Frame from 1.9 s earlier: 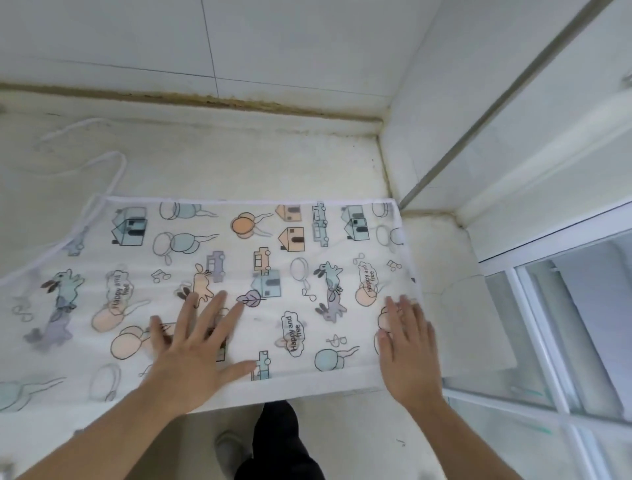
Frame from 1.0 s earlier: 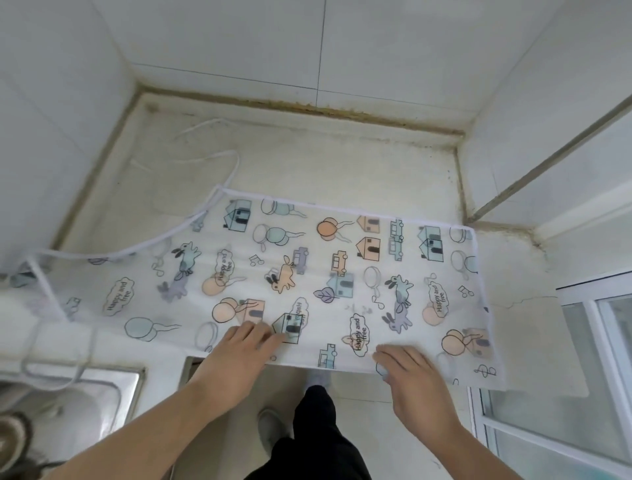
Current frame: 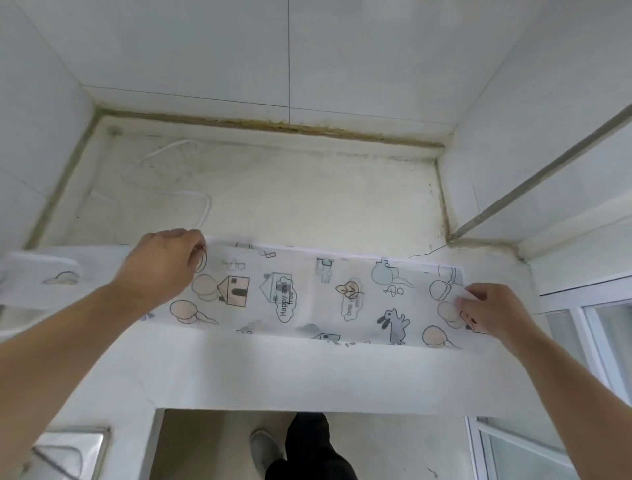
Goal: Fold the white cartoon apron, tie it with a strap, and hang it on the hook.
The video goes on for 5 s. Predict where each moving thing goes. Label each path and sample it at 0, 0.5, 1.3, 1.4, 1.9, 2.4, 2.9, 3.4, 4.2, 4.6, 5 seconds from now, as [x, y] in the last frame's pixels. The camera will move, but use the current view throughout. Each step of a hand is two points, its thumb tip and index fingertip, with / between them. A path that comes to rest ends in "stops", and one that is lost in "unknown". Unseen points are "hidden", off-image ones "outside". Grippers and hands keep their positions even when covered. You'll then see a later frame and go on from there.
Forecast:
white cartoon apron: [262, 292] [285, 282] [308, 310] [308, 310] [309, 299] [301, 312] [301, 312] [301, 312] [297, 316] [279, 309] [239, 326]
left hand: [195, 251]/[195, 253] [261, 287]/[269, 265] [212, 306]/[193, 276] [205, 296]/[192, 275] [193, 192]/[183, 187] [277, 311]/[283, 283] [282, 311]/[287, 284] [357, 334]/[352, 295] [333, 338]/[326, 300] [295, 321]/[308, 320] [124, 321]/[175, 329]
right hand: [463, 306]/[467, 312] [470, 283]/[482, 272] [361, 333]/[355, 292] [347, 328]/[340, 297] [318, 327]/[324, 321] [340, 314]/[336, 284] [433, 308]/[448, 278] [481, 323]/[509, 302] [424, 333]/[429, 326] [358, 334]/[365, 360] [276, 400]/[247, 346]

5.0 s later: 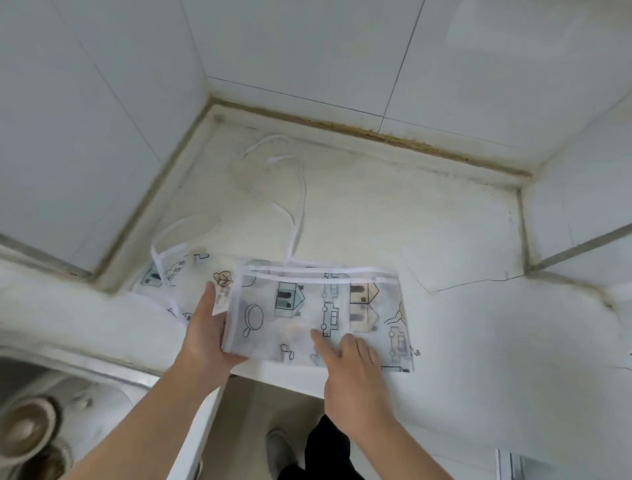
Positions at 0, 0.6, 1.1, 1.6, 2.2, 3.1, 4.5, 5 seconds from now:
white cartoon apron: [301, 315] [340, 328] [365, 332] [365, 333] [351, 327] [355, 330] [351, 332] [360, 327]
left hand: [222, 282]/[257, 301] [293, 332]/[289, 341] [246, 278]/[227, 288] [245, 290]/[246, 279] [213, 288]/[223, 282] [230, 260]/[234, 270] [337, 335]/[301, 317] [316, 313]/[314, 316]
right hand: [339, 390]/[319, 331] [437, 354]/[451, 373] [463, 361]/[474, 373] [340, 278]/[335, 264] [297, 272]/[295, 280] [308, 277]/[307, 283] [446, 389]/[467, 361] [411, 444]/[385, 422]

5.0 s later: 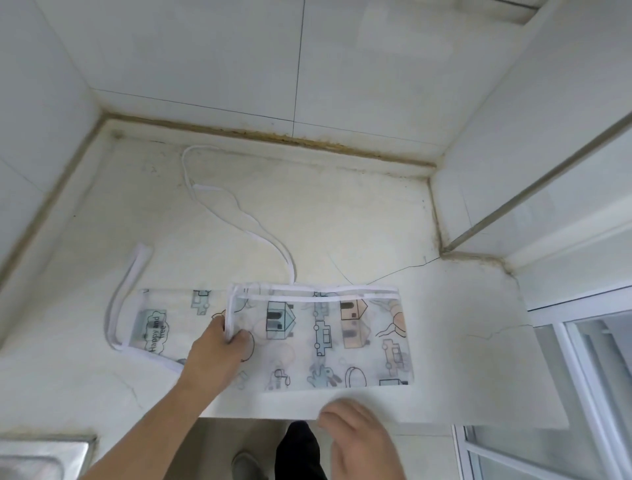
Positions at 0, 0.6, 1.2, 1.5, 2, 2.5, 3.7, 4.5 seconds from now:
white cartoon apron: [291, 336] [276, 331] [276, 335] [281, 339] [278, 348] [276, 350] [294, 352] [289, 348]
left hand: [241, 332]/[240, 336] [216, 331]/[210, 341] [168, 335]/[155, 354] [172, 346]/[157, 363] [167, 354]/[155, 362] [253, 363]/[245, 326] [330, 355]/[312, 298] [329, 352]/[309, 299]
right hand: [347, 444]/[320, 429] [334, 404]/[335, 396] [349, 412]/[345, 399] [360, 375]/[357, 362] [341, 408]/[325, 401] [329, 344]/[329, 308] [389, 383]/[391, 380] [343, 245]/[334, 256]

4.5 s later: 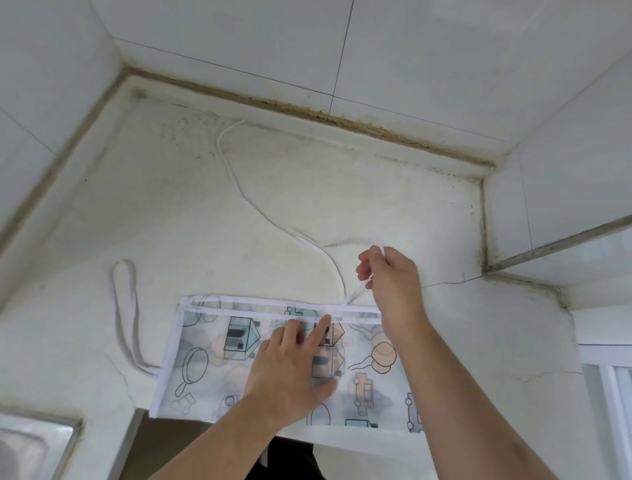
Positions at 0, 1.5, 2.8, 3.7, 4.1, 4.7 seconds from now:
white cartoon apron: [294, 361] [302, 364] [261, 358] [272, 362] [276, 358] [276, 358]
left hand: [338, 371]/[323, 308] [355, 406]/[333, 325] [202, 312]/[233, 325] [212, 341]/[214, 331] [273, 371]/[267, 328] [276, 372]/[270, 326]
right hand: [371, 253]/[359, 264] [396, 429]/[392, 423] [296, 435]/[289, 376] [298, 431]/[283, 382] [299, 366]/[305, 326] [294, 374]/[303, 331]

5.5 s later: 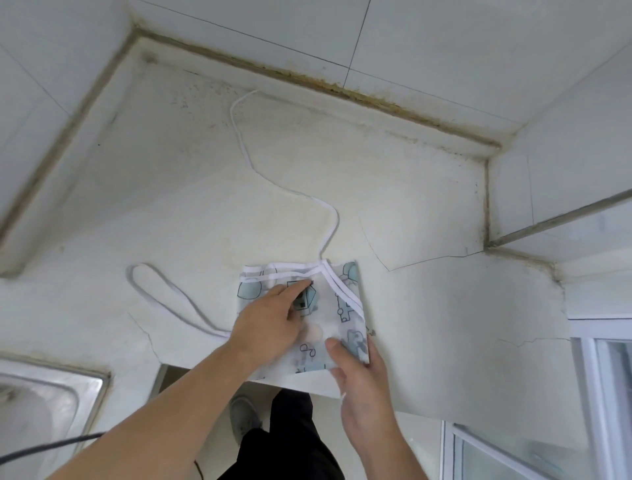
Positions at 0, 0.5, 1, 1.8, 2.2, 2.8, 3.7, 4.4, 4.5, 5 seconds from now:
white cartoon apron: [301, 319] [301, 320] [301, 321] [281, 321] [272, 323] [268, 322] [266, 328] outside outside hidden
left hand: [295, 307]/[309, 272] [328, 325]/[312, 270] [330, 330]/[318, 271] [278, 301]/[285, 295] [267, 298]/[274, 292] [241, 299]/[238, 272] [252, 314]/[245, 287] outside outside unknown
right hand: [325, 348]/[334, 329] [359, 382]/[342, 404] [365, 355]/[369, 362] [292, 373]/[304, 336] [285, 379]/[290, 344] [295, 391]/[300, 375] [273, 346]/[272, 331] outside outside unknown

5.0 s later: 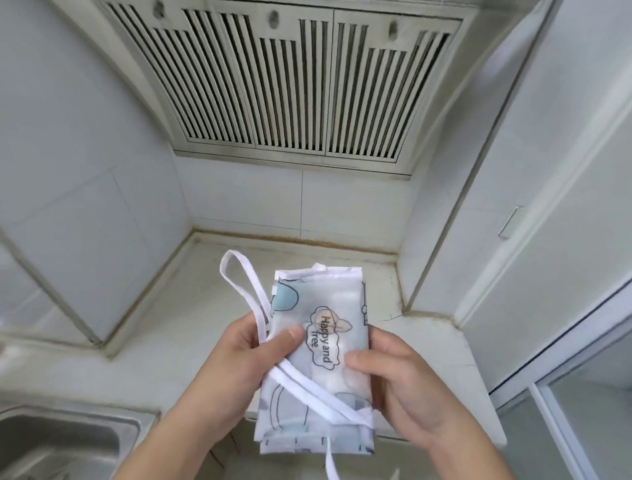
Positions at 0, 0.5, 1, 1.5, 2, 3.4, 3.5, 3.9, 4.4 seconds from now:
white cartoon apron: [318, 358] [334, 377] [345, 410] [339, 396] [339, 419] outside outside [322, 416] [301, 374]
left hand: [297, 329]/[309, 324] [314, 361]/[328, 359] [298, 403]/[296, 386] [291, 334]/[284, 345] [336, 400]/[341, 404] [350, 451]/[349, 471] outside [316, 414]/[321, 407] [288, 367]/[290, 360]
right hand: [343, 357]/[327, 333] [363, 378]/[345, 357] [378, 384]/[373, 383] [394, 391]/[372, 402] [396, 420]/[365, 417] unknown

